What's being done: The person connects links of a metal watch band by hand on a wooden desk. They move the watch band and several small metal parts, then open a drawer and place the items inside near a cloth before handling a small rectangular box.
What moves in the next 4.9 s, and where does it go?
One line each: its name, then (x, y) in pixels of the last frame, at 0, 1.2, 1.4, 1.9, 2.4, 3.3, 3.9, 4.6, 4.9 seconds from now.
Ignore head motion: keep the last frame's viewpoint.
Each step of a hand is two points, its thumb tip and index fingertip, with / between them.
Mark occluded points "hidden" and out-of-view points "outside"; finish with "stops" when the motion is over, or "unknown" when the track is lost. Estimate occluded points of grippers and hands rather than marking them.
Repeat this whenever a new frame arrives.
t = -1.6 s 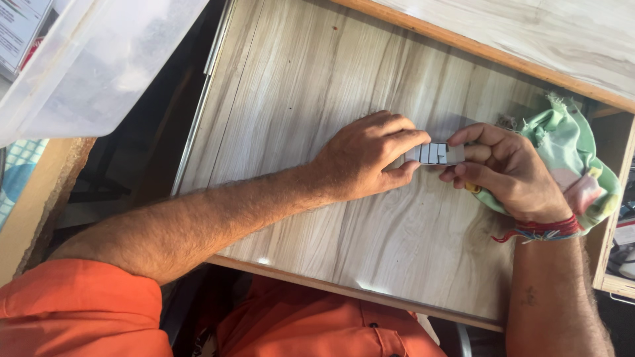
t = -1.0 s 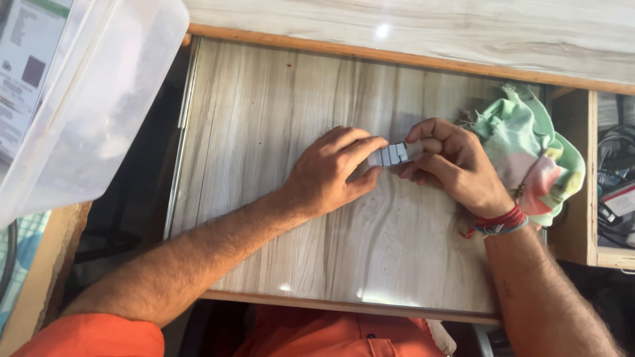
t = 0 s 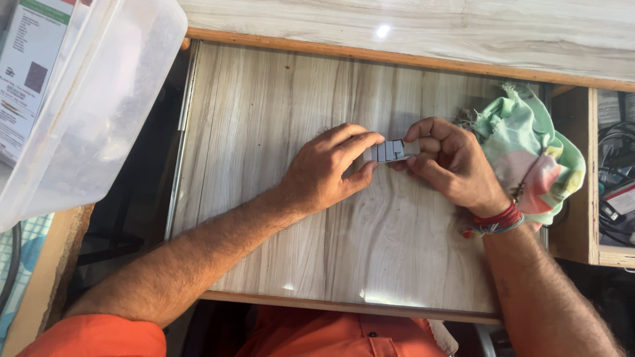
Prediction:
right hand: (415, 161)/(407, 141) (418, 160)/(407, 139) (416, 158)/(409, 140) (419, 152)/(407, 137) (419, 160)/(415, 154) (413, 164)/(417, 158) (415, 147)/(414, 143) (405, 160)/(398, 146) (399, 166)/(396, 155)

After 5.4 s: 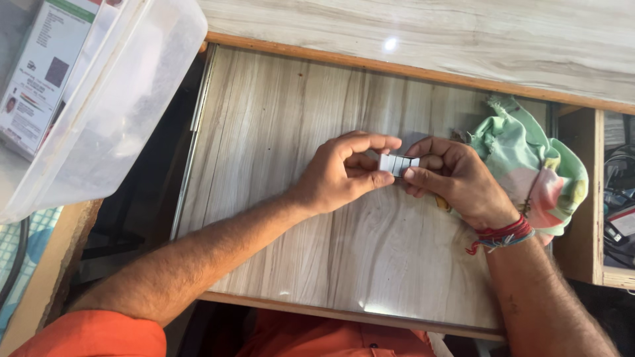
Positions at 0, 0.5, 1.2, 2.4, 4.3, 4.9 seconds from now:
small tray of silver metal pieces: (399, 166) (393, 170) (378, 172) (381, 174) (145, 275) (183, 256)
green floral cloth: (528, 167) (528, 167) (489, 172) (451, 141) stops
left hand: (391, 176)/(398, 146) (391, 174)/(396, 173) (387, 172)/(386, 174) (391, 173)/(391, 172) (150, 271)/(152, 265) (187, 251)/(192, 245)
right hand: (409, 172)/(407, 161) (401, 183)/(403, 158) (492, 179)/(519, 112) (527, 204)/(529, 161) (393, 131)/(395, 134) (457, 118)/(426, 114)

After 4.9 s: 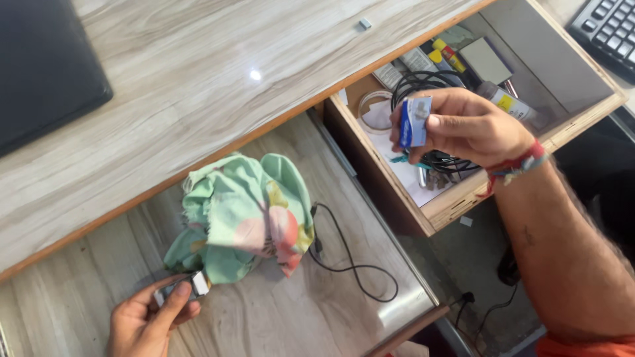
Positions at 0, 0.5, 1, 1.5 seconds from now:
small tray of silver metal pieces: (182, 291) (315, 187) (324, 185) (323, 193)
small blue rectangular box: (415, 121) (399, 217) (358, 196) (356, 198)
left hand: (185, 286)/(190, 278) (319, 183)/(323, 183) (332, 180)/(337, 183) (335, 191)/(334, 192)
right hand: (419, 121)/(390, 120) (387, 230)/(384, 201) (349, 215)/(342, 154) (348, 219)/(352, 141)

